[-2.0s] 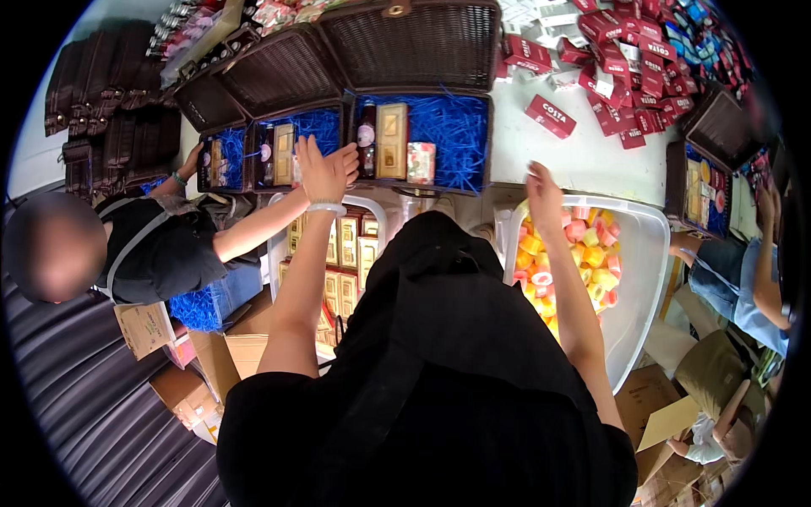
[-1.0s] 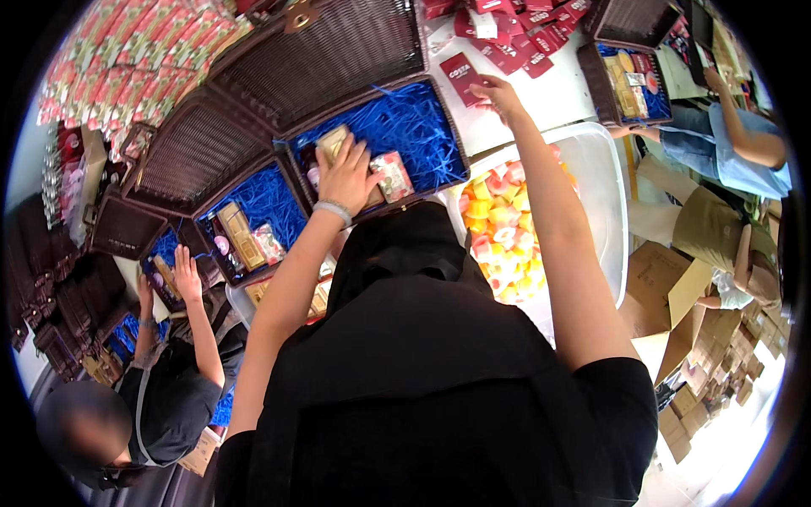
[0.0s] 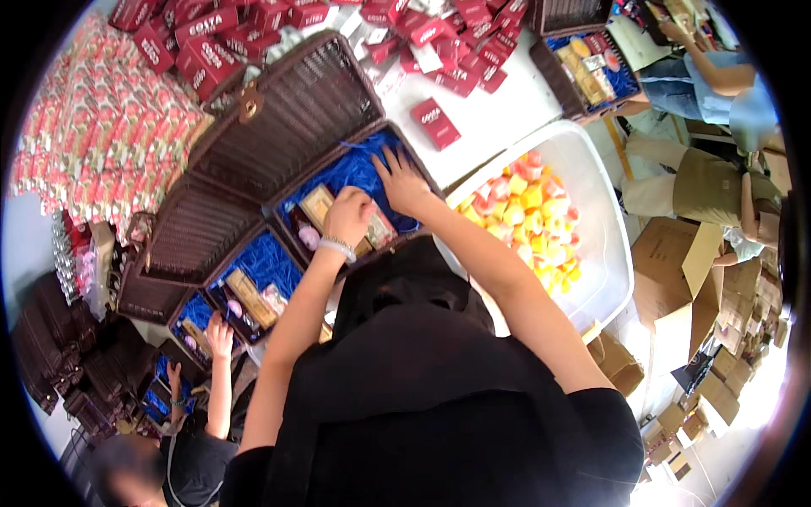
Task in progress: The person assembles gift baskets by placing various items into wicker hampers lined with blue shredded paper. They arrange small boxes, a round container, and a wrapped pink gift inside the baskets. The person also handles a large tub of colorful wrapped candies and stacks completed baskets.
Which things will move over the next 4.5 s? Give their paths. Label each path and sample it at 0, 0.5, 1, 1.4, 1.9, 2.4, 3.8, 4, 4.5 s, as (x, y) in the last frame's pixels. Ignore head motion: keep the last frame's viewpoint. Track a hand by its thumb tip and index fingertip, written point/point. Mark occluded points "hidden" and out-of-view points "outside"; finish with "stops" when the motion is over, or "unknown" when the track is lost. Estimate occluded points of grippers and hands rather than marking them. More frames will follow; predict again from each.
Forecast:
white Bobore box: hidden hidden hidden (338, 24) (392, 69) (385, 170) (355, 200) (356, 198) (364, 197)
left hand: (369, 211)/(369, 203) (358, 183)/(356, 160) (357, 220)/(348, 230) (370, 241)/(365, 241) (345, 177)/(355, 161) (385, 191)/(372, 154) (388, 257)/(390, 230) (381, 259)/(396, 233) (380, 254)/(396, 231)
right hand: (385, 187)/(376, 155) (387, 214)/(373, 186) (386, 59)/(382, 48) (331, 36)/(348, 10) (421, 72)/(420, 35) (426, 186)/(408, 139) (371, 195)/(365, 190) (375, 195)/(370, 190) (379, 191)/(367, 185)

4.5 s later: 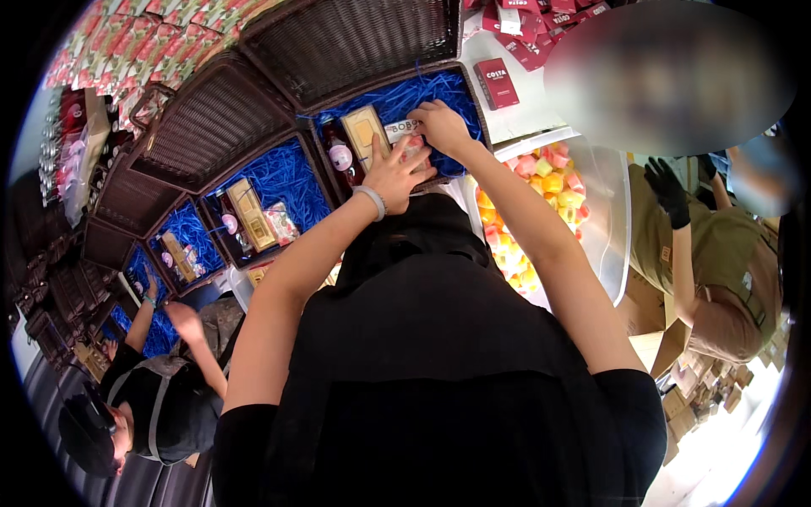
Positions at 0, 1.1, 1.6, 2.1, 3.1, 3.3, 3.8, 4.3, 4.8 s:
right hand: (420, 128)/(410, 119) (461, 157)/(462, 135) (523, 143)/(493, 133) (470, 219)/(475, 216) (467, 215)/(470, 206) (467, 215)/(470, 206) (469, 216)/(471, 206) (476, 215)/(480, 205) (481, 214)/(484, 204)

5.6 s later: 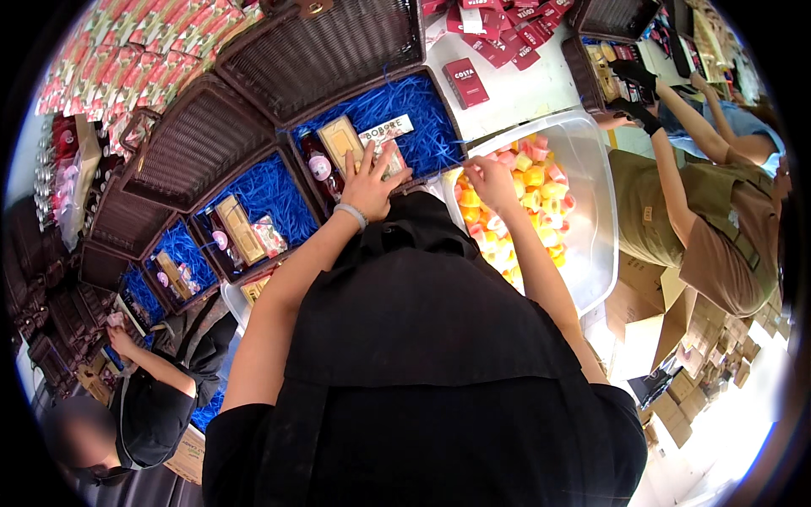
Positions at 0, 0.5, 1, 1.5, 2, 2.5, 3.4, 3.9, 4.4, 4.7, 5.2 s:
red Costa coffee box: (465, 84) (465, 84) (465, 84) (435, 91) (397, 99) stops
left hand: (384, 196)/(408, 174) (392, 194)/(409, 169) (429, 163)/(438, 148) (386, 120)/(385, 131) (387, 104)/(387, 109) (387, 102)/(380, 112) (398, 108)/(380, 115) (391, 112)/(365, 106) (401, 118)/(384, 94) (397, 116)/(373, 98) (399, 113)/(377, 93)
right hand: (466, 172)/(464, 166) (430, 159)/(430, 141) (466, 108)/(487, 86) (448, 114)/(458, 78) (422, 109)/(410, 79) (430, 168)/(427, 164) (433, 168)/(421, 170) (432, 137)/(425, 133) (419, 110)/(410, 92) (439, 102)/(438, 79) (440, 130)/(449, 96)

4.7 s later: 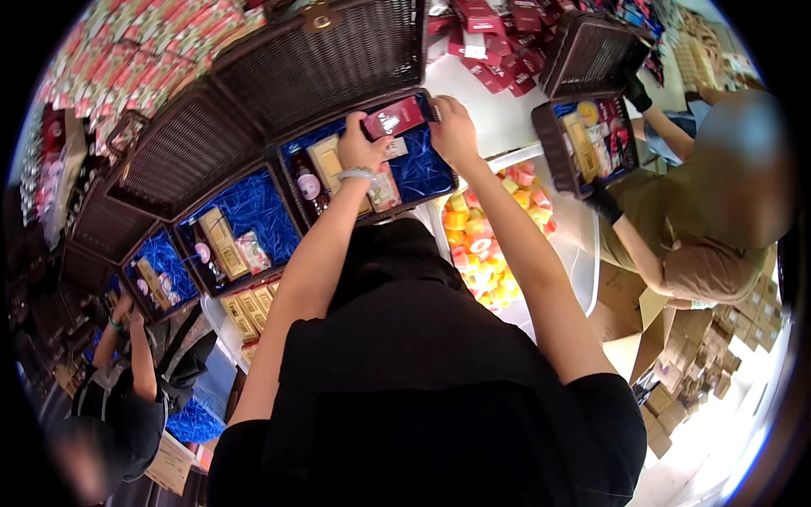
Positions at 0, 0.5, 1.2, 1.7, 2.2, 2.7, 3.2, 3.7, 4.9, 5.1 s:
yellow jelly cup: hidden hidden hidden hidden (480, 239) (393, 153) (371, 181) (346, 137) (355, 135) (356, 137)
left hand: (388, 136)/(364, 117) (390, 133)/(368, 110) (387, 139)/(370, 117) (357, 138)/(351, 125) (354, 171)/(352, 155) (386, 180)/(368, 128) (369, 200)/(370, 153) (365, 146)/(340, 117) (370, 147)/(338, 123) (371, 150)/(341, 123)
right hand: (431, 124)/(432, 101) (431, 153)/(442, 119) (429, 181)/(421, 163) (446, 228)/(451, 218) (470, 232)/(478, 218) (404, 151)/(397, 137) (371, 178)/(371, 172) (395, 183)/(398, 174) (399, 128)/(390, 113) (397, 129)/(391, 113)

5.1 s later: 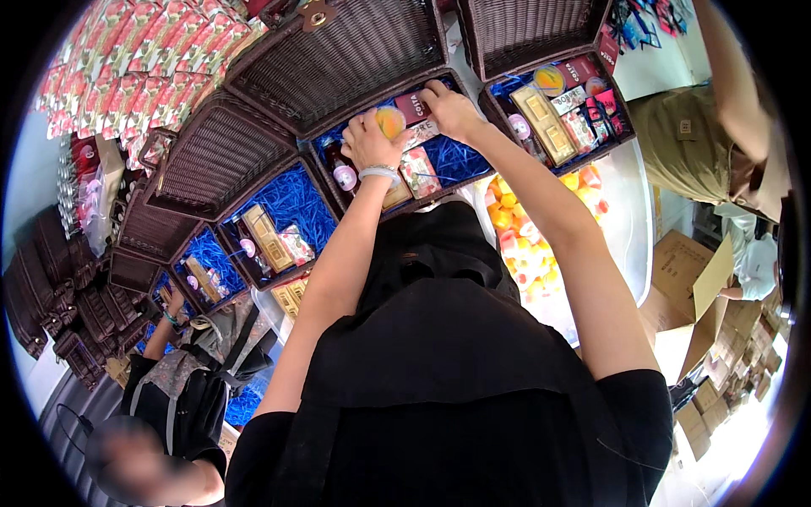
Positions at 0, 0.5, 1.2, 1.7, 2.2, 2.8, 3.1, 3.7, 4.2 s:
pink jelly cup: hidden hidden (507, 201) (508, 175) (523, 184) hidden hidden hidden hidden
ribbon-tied pink and blue snack packets: hidden hidden hidden hidden hidden hidden hidden (440, 105) (454, 146)
left hand: (409, 135)/(374, 110) (428, 150)/(425, 114) (400, 174)/(400, 151) (467, 155)/(472, 145) (419, 167)/(419, 164) outside unknown
right hand: (433, 112)/(424, 96) (535, 227)/(533, 225) (501, 204)/(527, 188) (497, 179)/(522, 156) (512, 200)/(529, 172) (535, 178)/(540, 168) (535, 182)/(535, 174) (466, 140)/(466, 100) (516, 225)/(526, 207)

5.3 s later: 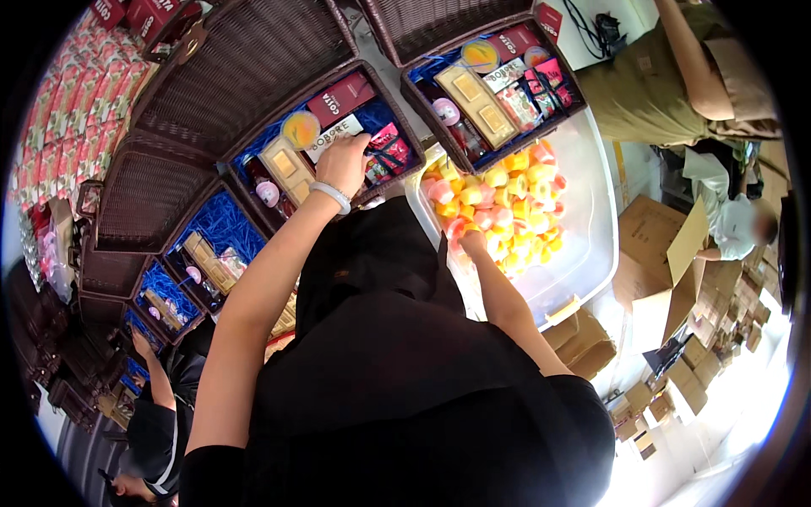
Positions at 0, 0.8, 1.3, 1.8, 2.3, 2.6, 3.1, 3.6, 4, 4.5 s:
ribbon-tied pink and blue snack packets: (385, 152) (366, 160) stops
left hand: (363, 156)/(365, 143) (376, 162)/(379, 152) (371, 162)/(376, 144) (376, 160)/(373, 144) (382, 139)/(384, 111) (381, 138)/(384, 109) (325, 222)/(308, 189) (300, 215)/(272, 171) (349, 214)/(357, 174) (347, 198)/(348, 166)
right hand: (456, 238)/(462, 236) (373, 137)/(359, 94) (382, 128)/(364, 99) (390, 125)/(370, 105) (415, 173)/(400, 157) (400, 200)/(385, 181) (378, 190)/(359, 164) (384, 182)/(369, 144) (375, 214)/(367, 178) (327, 173)/(311, 133)

